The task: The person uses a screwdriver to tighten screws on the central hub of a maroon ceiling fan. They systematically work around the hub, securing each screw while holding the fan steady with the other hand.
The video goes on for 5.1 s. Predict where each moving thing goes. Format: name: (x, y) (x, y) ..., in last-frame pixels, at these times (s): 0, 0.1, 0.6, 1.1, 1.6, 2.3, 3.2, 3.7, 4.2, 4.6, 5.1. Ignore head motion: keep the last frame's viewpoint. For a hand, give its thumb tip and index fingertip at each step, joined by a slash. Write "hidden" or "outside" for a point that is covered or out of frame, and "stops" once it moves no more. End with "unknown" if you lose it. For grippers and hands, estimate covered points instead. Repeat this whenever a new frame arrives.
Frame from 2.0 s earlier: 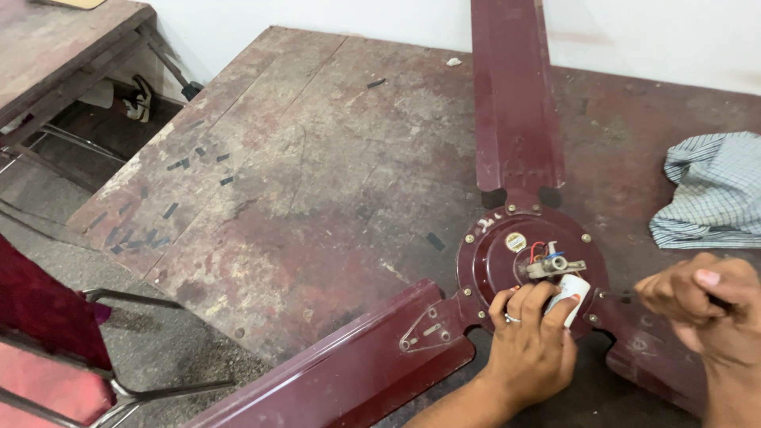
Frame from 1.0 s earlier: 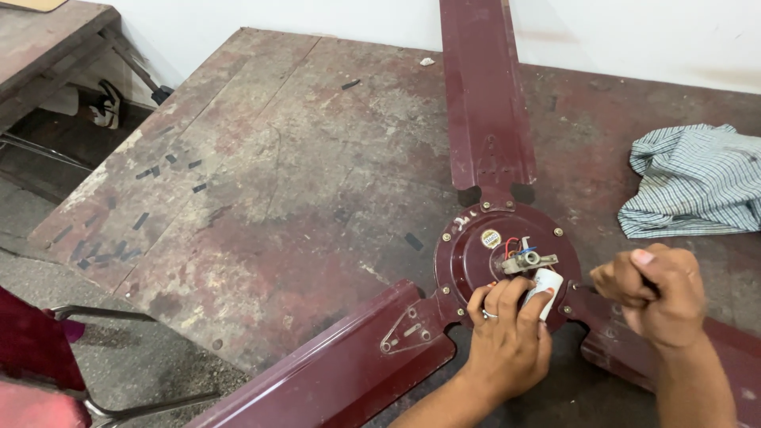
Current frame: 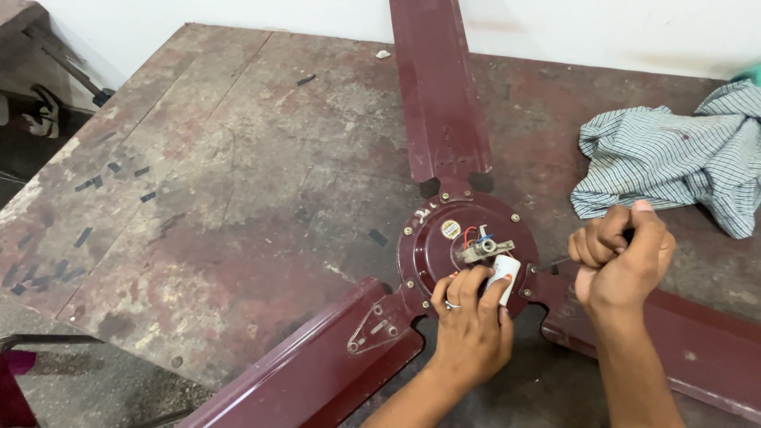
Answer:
black-handled screwdriver: (573, 260) (571, 259) (568, 258) (551, 265) (565, 264) (564, 265) (542, 263) (558, 263) (571, 236) (591, 262) (590, 264)
right hand: (643, 203)/(627, 254) (650, 201)/(631, 254) (653, 205)/(617, 257) (570, 234)/(575, 281) (612, 216)/(598, 268) (587, 227)/(594, 277) (544, 237)/(555, 284) (616, 216)/(586, 265) (572, 241)/(553, 246) (582, 278)/(569, 250) (581, 283)/(570, 234)

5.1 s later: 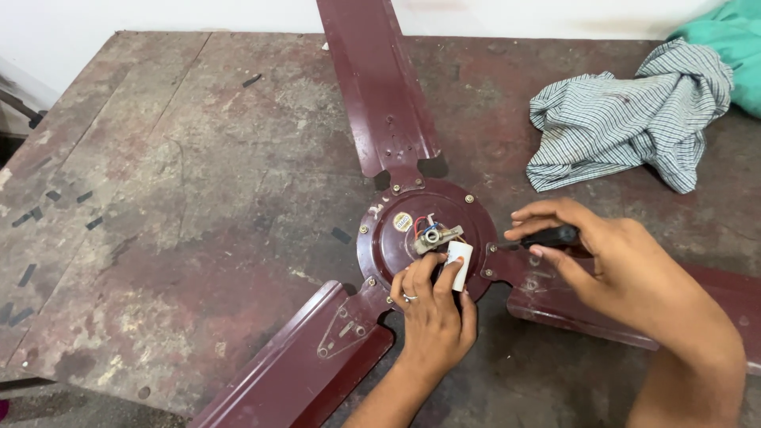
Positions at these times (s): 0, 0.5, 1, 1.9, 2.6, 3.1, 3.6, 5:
right hand: (535, 259)/(521, 211) (535, 268)/(514, 215) (529, 263)/(512, 226) (532, 263)/(519, 232) (531, 257)/(522, 234) (552, 273)/(527, 252) (534, 271)/(527, 239) (531, 261)/(528, 227)

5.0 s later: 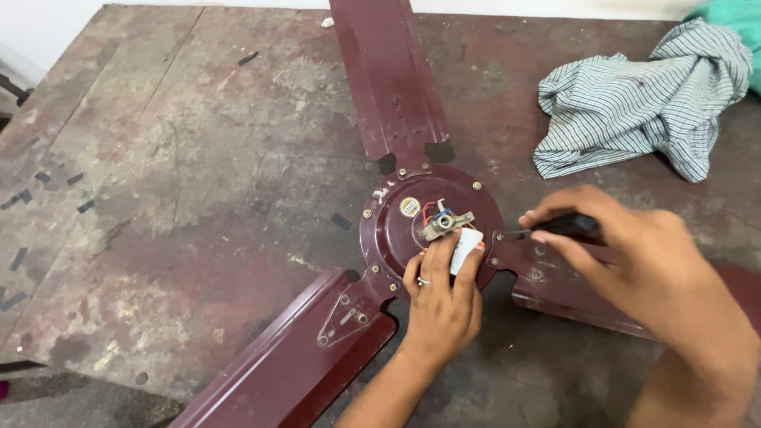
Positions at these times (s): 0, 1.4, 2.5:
black-handled screwdriver: (556, 226) (541, 242) (525, 240)
right hand: (545, 248)/(543, 213) (522, 265)/(511, 228) (493, 265)/(502, 230)

